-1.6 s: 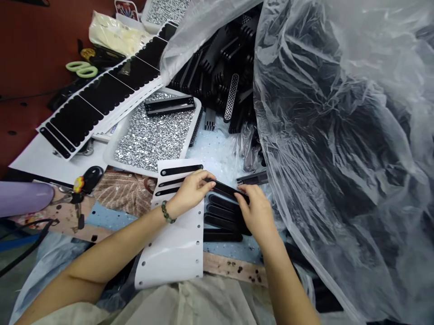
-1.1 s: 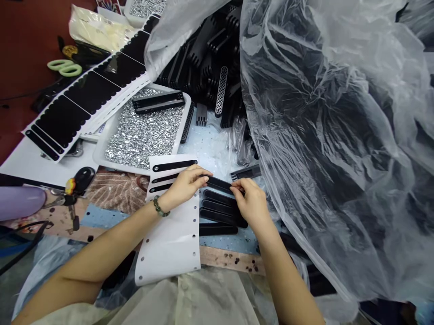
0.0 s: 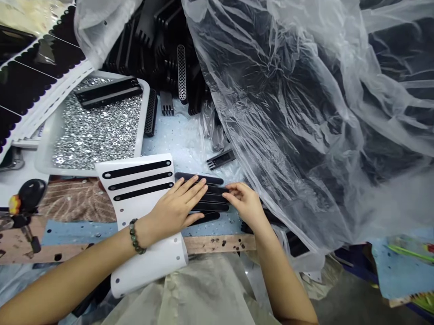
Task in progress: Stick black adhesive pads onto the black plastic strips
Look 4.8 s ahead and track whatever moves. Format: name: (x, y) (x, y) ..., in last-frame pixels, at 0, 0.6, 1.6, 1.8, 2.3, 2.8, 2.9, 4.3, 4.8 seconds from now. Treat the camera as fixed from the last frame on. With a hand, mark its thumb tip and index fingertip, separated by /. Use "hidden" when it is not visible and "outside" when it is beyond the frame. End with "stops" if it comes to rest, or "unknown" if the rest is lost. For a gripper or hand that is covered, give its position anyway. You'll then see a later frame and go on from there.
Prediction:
white backing sheet: (144, 221) (144, 221) hidden hidden hidden (108, 178) (79, 186) (86, 179) (86, 179)
black plastic strip: (205, 217) (205, 217) hidden hidden hidden hidden hidden (195, 226) (188, 227)
black plastic strip: (212, 207) (212, 208) hidden hidden hidden hidden hidden (196, 209) (192, 210)
black plastic strip: (213, 199) (214, 200) hidden hidden hidden hidden hidden (197, 198) (194, 203)
black plastic strip: (214, 190) (214, 192) hidden hidden hidden hidden hidden (197, 198) (193, 204)
black plastic strip: (203, 179) (204, 181) hidden hidden hidden hidden hidden (196, 192) (192, 199)
right hand: (224, 193)/(225, 190) (225, 182)/(225, 185) unknown

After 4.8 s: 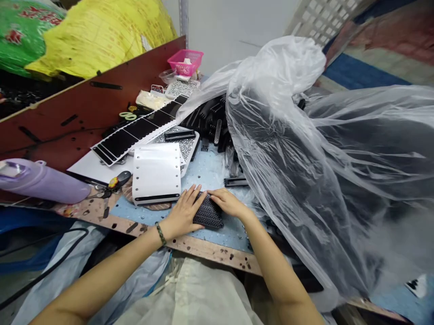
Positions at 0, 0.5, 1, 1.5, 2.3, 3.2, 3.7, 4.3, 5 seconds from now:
white backing sheet: (157, 173) (157, 173) (159, 168) (162, 167) (162, 166) (162, 166) (162, 166) (167, 166) (171, 165)
black plastic strip: (205, 224) (199, 222) (199, 222) (199, 222) (197, 220) (200, 222) (204, 223) (200, 223) (200, 223)
black plastic strip: (207, 218) (196, 211) stops
black plastic strip: (210, 212) (201, 204) stops
black plastic strip: (212, 207) (205, 199) stops
black plastic strip: (213, 200) (205, 193) stops
black adhesive pad: hidden hidden (152, 194) (225, 193) (189, 216) (198, 217) (198, 218) hidden hidden
left hand: (202, 224)/(206, 193) (129, 187)/(115, 172) (153, 198)/(161, 194) (149, 195)/(142, 189) (187, 216)/(190, 213) (189, 219)/(191, 219) (181, 216)/(182, 208) (148, 194)/(153, 193) (150, 194)/(153, 196)
right hand: (210, 196)/(204, 191) (201, 178)/(199, 176) (161, 201)/(152, 194) (224, 186)/(221, 182) (192, 220)/(190, 218) (210, 219)/(207, 222) (209, 217)/(217, 214) (157, 201)/(154, 201) (154, 204)/(155, 202)

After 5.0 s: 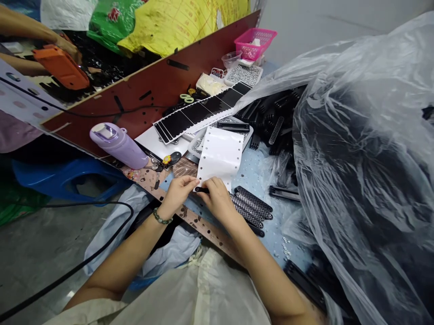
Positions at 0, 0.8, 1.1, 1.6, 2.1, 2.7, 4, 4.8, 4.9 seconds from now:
white backing sheet: (220, 157) (218, 157) (218, 157) (218, 157) (218, 157) (218, 157) (192, 217) (198, 192) (198, 192)
black plastic strip: (248, 218) (236, 209) (231, 209) (233, 209) (238, 212) (244, 215) hidden (243, 205) (243, 205)
black plastic strip: (248, 211) (248, 211) (248, 211) (248, 211) (248, 211) (248, 211) hidden (238, 200) (236, 199)
black adhesive pad: (203, 190) (231, 202) (229, 202) (234, 207) (238, 210) (243, 215) hidden hidden hidden
black adhesive pad: hidden hidden hidden hidden hidden hidden (213, 183) (236, 194) (235, 195)
left hand: (200, 181)/(201, 184) (225, 205)/(227, 200) (227, 206)/(228, 200) (228, 203)/(228, 203) (232, 205)/(232, 206) (232, 206)/(231, 205) (204, 192)/(207, 186) (227, 195)/(236, 189) (229, 195)/(237, 189)
right hand: (200, 192)/(202, 191) (233, 206)/(231, 203) (233, 204)/(231, 206) (238, 207)/(245, 207) (248, 214)/(249, 219) (260, 222)/(270, 229) (224, 194)/(220, 183) (241, 201)/(238, 199) (239, 200)/(236, 198)

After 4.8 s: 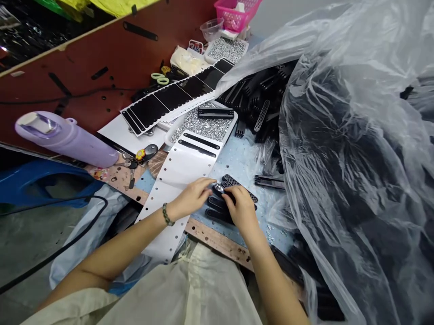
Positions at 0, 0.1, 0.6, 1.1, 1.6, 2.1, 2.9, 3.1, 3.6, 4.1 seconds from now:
white backing sheet: (178, 191) (178, 191) (178, 191) (178, 191) (178, 191) (167, 193) (169, 216) (172, 213) (180, 177) (177, 180)
black adhesive pad: (220, 188) (219, 188) (222, 191) (226, 194) (228, 193) hidden hidden hidden hidden hidden
black adhesive pad: (197, 148) (197, 148) (197, 148) (197, 148) (197, 148) (197, 148) (202, 168) (209, 166) (244, 180) (227, 184)
left hand: (210, 190)/(220, 183) (212, 189)/(221, 182) (219, 188)/(219, 187) (217, 191)/(221, 191) (218, 191)/(223, 185) (178, 151)/(159, 126) (199, 170)/(184, 178) (208, 169)/(200, 178) (203, 135)/(205, 121) (221, 184)/(226, 180)
right hand: (225, 195)/(223, 192) (223, 193)/(220, 191) (224, 194)/(227, 192) (239, 198)/(235, 201) (238, 195)/(247, 196) (242, 185)/(239, 186) (204, 173)/(200, 157) (213, 172)/(204, 160) (245, 181)/(241, 171) (232, 189)/(227, 184)

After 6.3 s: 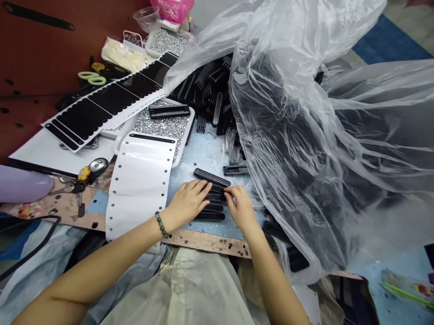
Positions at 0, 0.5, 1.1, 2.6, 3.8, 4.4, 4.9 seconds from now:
white backing sheet: (139, 190) (139, 190) (139, 190) (139, 190) (139, 190) (139, 190) (106, 219)
black plastic strip: (209, 208) (200, 206) (206, 191) (195, 200) (186, 200) (197, 206) (197, 206)
black plastic strip: (214, 198) (201, 196) hidden hidden (199, 203) (212, 195) (209, 202)
left hand: (209, 201)/(213, 186) (186, 197)/(191, 188) (199, 201)/(190, 171) (193, 214)/(204, 192) (188, 200)/(199, 181) (163, 174)/(178, 168) (132, 164)/(158, 155)
right hand: (228, 193)/(223, 192) (221, 203)/(215, 197) (209, 204)/(211, 198) (210, 199)/(210, 203) (199, 193)/(201, 171) (230, 201)/(230, 197) (146, 243)/(131, 238)

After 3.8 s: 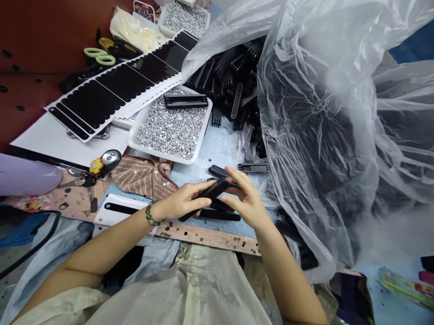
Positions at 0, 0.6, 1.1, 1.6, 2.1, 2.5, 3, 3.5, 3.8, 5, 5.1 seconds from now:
white backing sheet: (125, 217) (125, 217) (116, 220) (136, 222) (146, 240) (180, 260) (157, 108) (156, 118) stops
black plastic strip: (203, 199) (214, 205) stops
black plastic strip: (222, 204) (228, 194) (225, 201) stops
black adhesive pad: (123, 209) (123, 209) (123, 209) (123, 209) (123, 209) (183, 219) (271, 199) (230, 173) (219, 170) (224, 175) (225, 176)
left hand: (211, 202)/(220, 181) (188, 173)/(202, 166) (161, 163)/(186, 152) (112, 209)/(105, 191) (131, 234)/(132, 219) (167, 250)/(178, 238) (95, 42)/outside (215, 172)/(217, 161) (214, 173)/(216, 167) (217, 172)/(215, 173) (217, 172)/(215, 173)
right hand: (224, 194)/(226, 171) (249, 201)/(247, 197) (164, 243)/(149, 237) (162, 237)/(152, 224) (172, 244)/(158, 235) (185, 231)/(174, 227) (280, 197)/(270, 182) (235, 178)/(230, 167) (225, 174)/(219, 167) (228, 178)/(226, 170) (233, 177)/(230, 176)

